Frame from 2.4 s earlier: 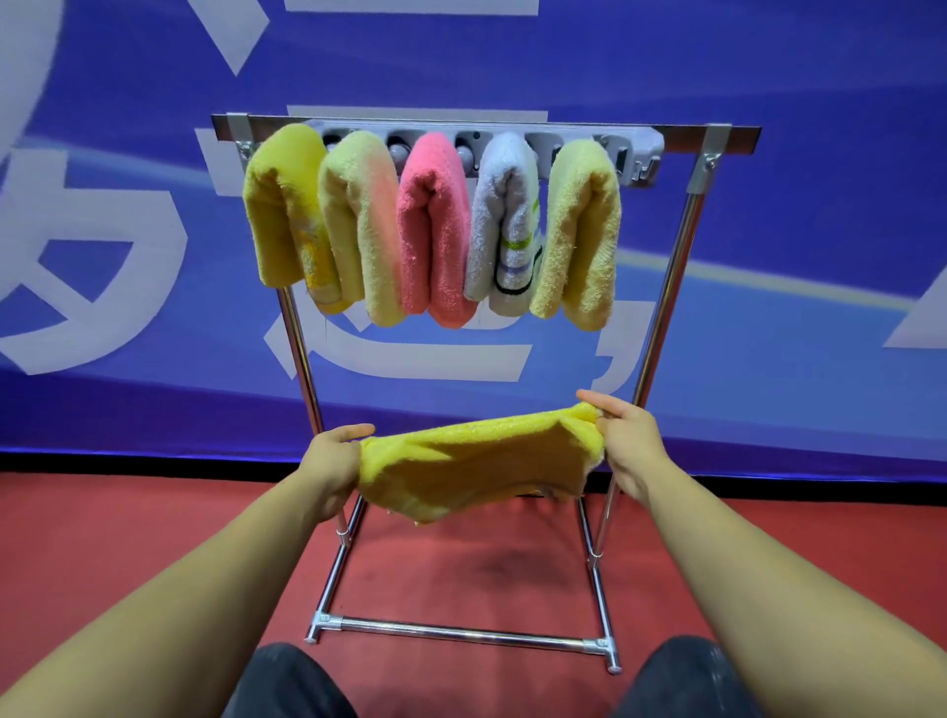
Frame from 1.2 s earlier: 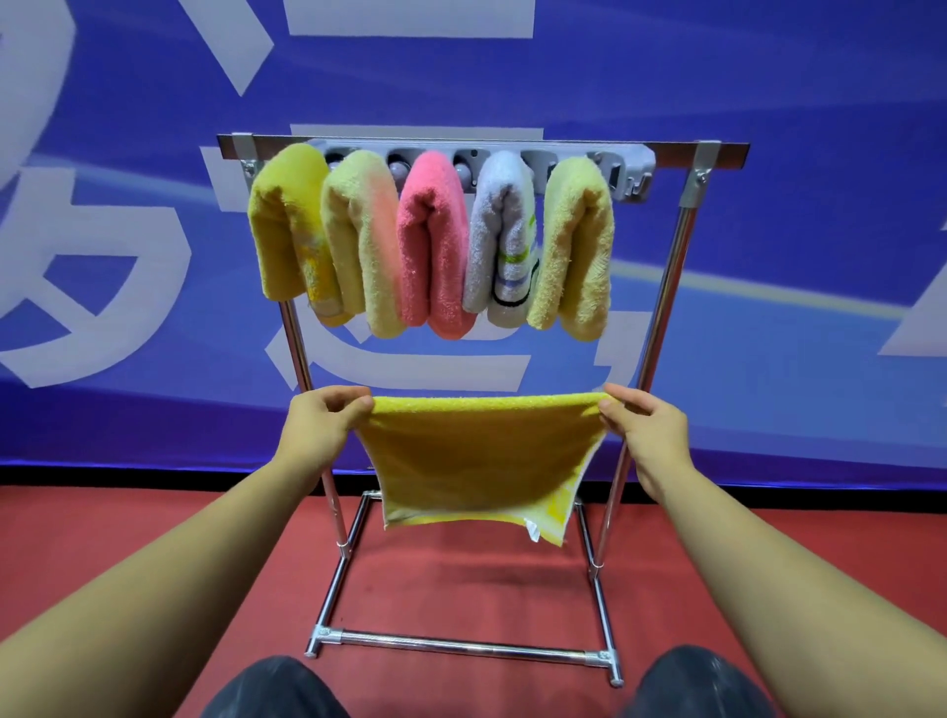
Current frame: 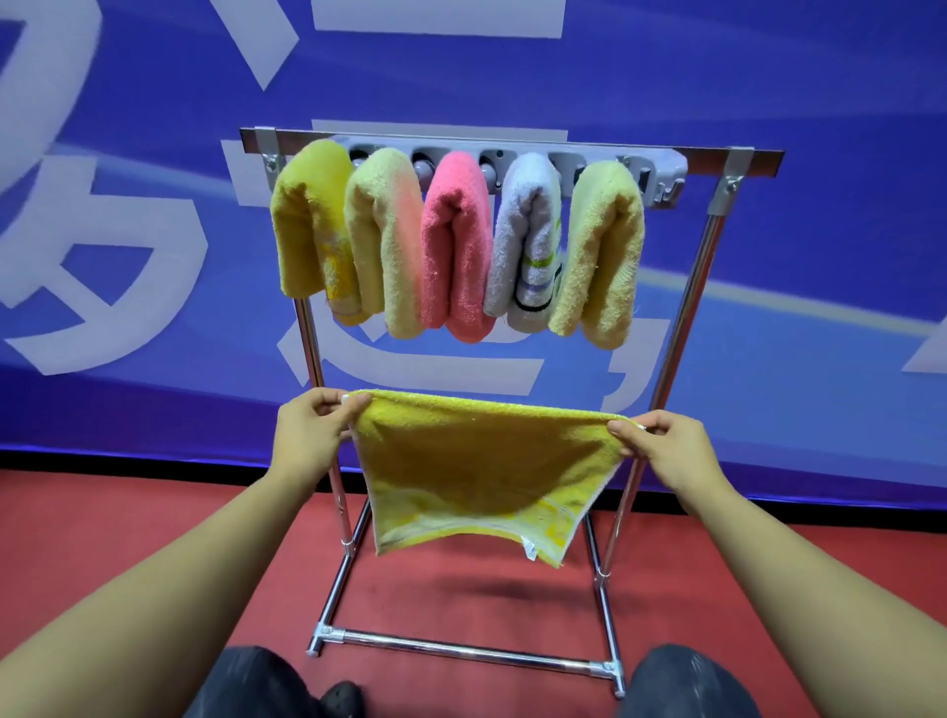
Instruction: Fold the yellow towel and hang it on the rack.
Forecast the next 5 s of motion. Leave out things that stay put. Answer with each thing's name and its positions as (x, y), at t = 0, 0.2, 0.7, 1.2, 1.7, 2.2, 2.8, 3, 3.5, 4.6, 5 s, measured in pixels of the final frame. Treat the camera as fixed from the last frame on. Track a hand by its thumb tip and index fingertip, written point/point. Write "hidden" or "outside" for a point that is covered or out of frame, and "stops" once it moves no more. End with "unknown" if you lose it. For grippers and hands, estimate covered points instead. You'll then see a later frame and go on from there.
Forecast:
small yellow towel: (481, 468) (483, 469) (484, 533) (493, 531) (496, 541) (496, 541) (522, 525) (528, 525) (534, 532) (510, 532) (531, 556)
left hand: (366, 395)/(356, 408) (364, 419)/(365, 425) (410, 481)/(411, 487) (479, 482)/(484, 480) (498, 485)/(498, 486) (489, 492)/(506, 480) (486, 524)/(486, 507) (482, 517)/(475, 515) (482, 537)/(483, 544) (478, 491)/(484, 486) (492, 563)/(537, 534)
right hand: (610, 424)/(621, 435) (614, 439)/(614, 447) (556, 491)/(555, 494) (514, 483)/(513, 480) (505, 483)/(503, 479) (511, 478)/(510, 472) (542, 472)/(538, 469) (563, 465)/(559, 462) (560, 481)/(556, 480) (575, 476)/(571, 478) (560, 490)/(555, 494)

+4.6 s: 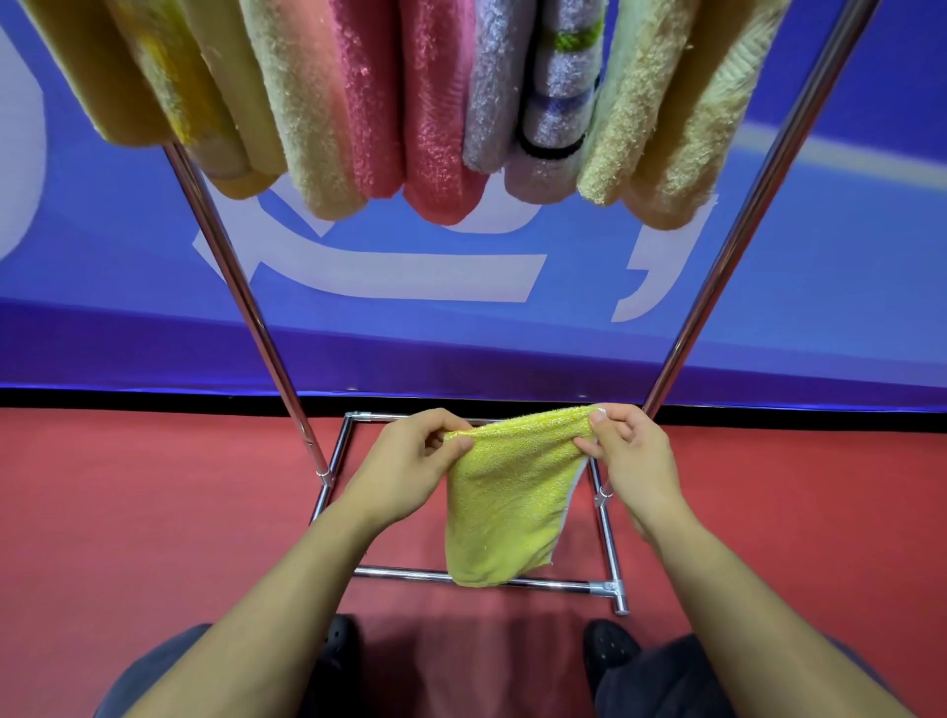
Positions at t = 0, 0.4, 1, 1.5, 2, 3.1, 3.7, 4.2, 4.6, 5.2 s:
small yellow towel: (511, 489) (537, 516) (502, 518) (490, 534) (489, 524) (492, 485) (496, 439) (555, 435) (549, 404) (512, 330)
left hand: (467, 438)/(475, 433) (488, 529)/(547, 490) (488, 499)/(486, 451) (491, 501)/(480, 451) (468, 472)/(480, 433) (506, 418)/(508, 392) (512, 361)/(518, 331) (611, 346)/(626, 310) (615, 275)/(623, 238) (584, 112)/(591, 84)
right hand: (595, 412)/(589, 413) (574, 428)/(568, 433) (522, 464)/(521, 463) (496, 487)/(498, 483) (492, 485)/(498, 458) (511, 415)/(528, 388) (508, 438)/(522, 422) (500, 473)/(520, 418) (502, 467)/(510, 456) (485, 519)/(481, 494)

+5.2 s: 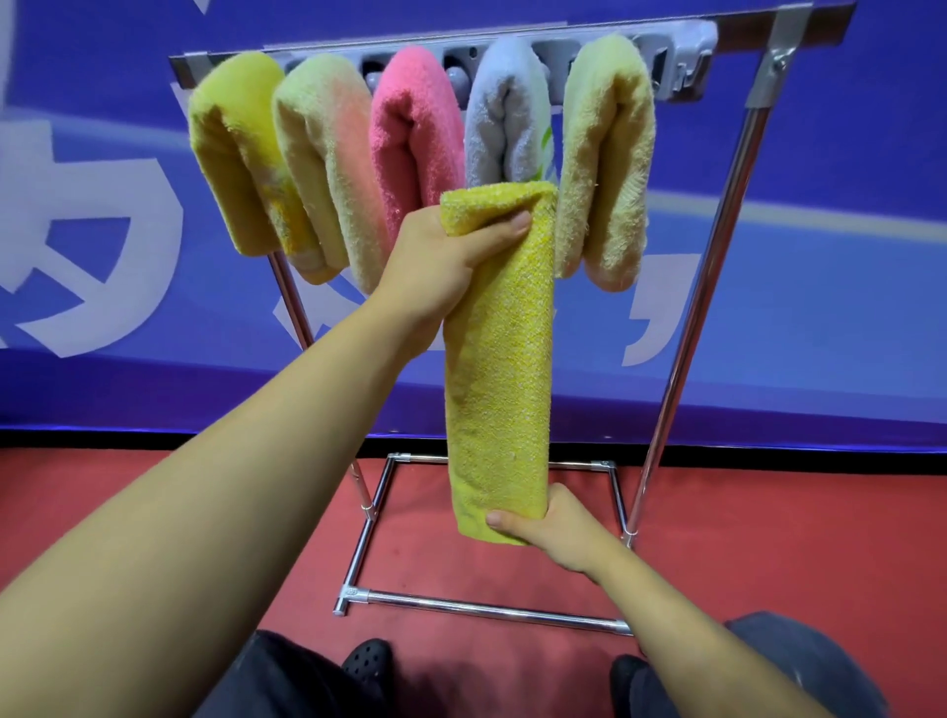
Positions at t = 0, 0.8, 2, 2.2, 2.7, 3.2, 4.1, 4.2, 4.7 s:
small yellow towel: (499, 367) (557, 473) (543, 429) (536, 420) (524, 495) (553, 510) (542, 491) (517, 488) (525, 531)
left hand: (524, 233)/(527, 217) (598, 398)/(604, 376) (569, 318)/(573, 302) (558, 304)/(563, 290) (486, 376)/(475, 383) (516, 390)/(567, 436) (555, 474)/(555, 463) (536, 474)/(534, 460) (528, 560)/(545, 509)
right hand: (490, 519)/(488, 501) (549, 450)/(558, 432) (516, 480)/(523, 445) (523, 477)/(520, 451) (514, 479)/(537, 382) (558, 440)/(554, 379) (553, 429)/(566, 385) (550, 434)/(565, 403) (524, 470)/(526, 466)

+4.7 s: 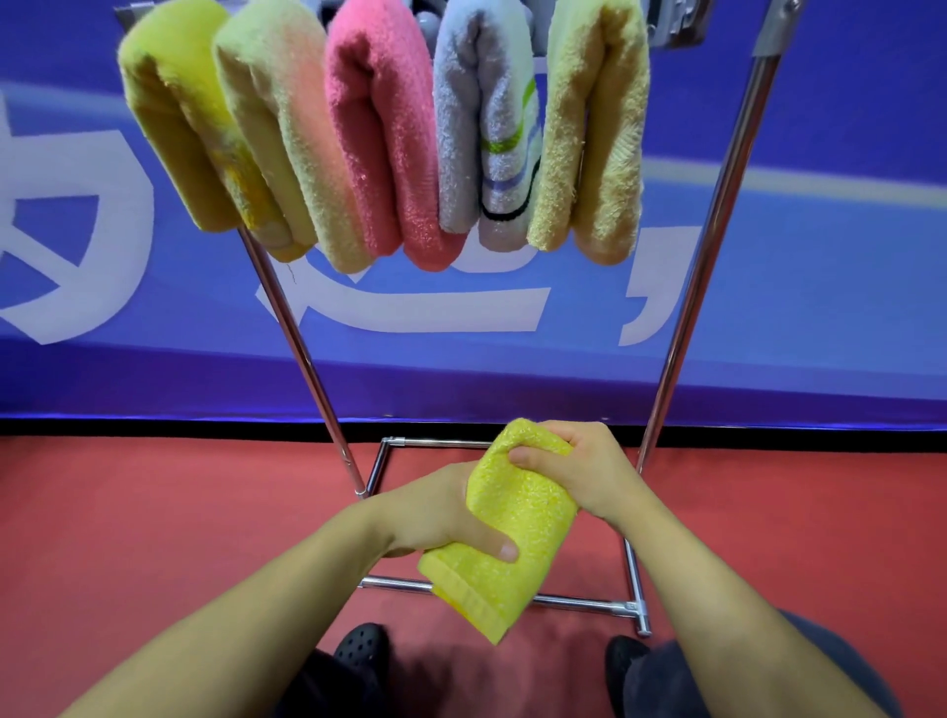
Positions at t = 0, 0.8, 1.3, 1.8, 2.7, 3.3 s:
small yellow towel: (511, 521) (523, 448) (586, 399) (704, 252) (765, 1) (704, 101)
left hand: (513, 552)/(532, 498) (526, 469)/(524, 422) (589, 374)/(599, 357) (672, 200)/(685, 223) outside/(676, 18) (681, 82)/(725, 118)
right hand: (510, 457)/(512, 453) (540, 424)/(540, 432) (581, 386)/(565, 375) (736, 220)/(700, 245) outside/(772, 4) (714, 156)/(693, 183)

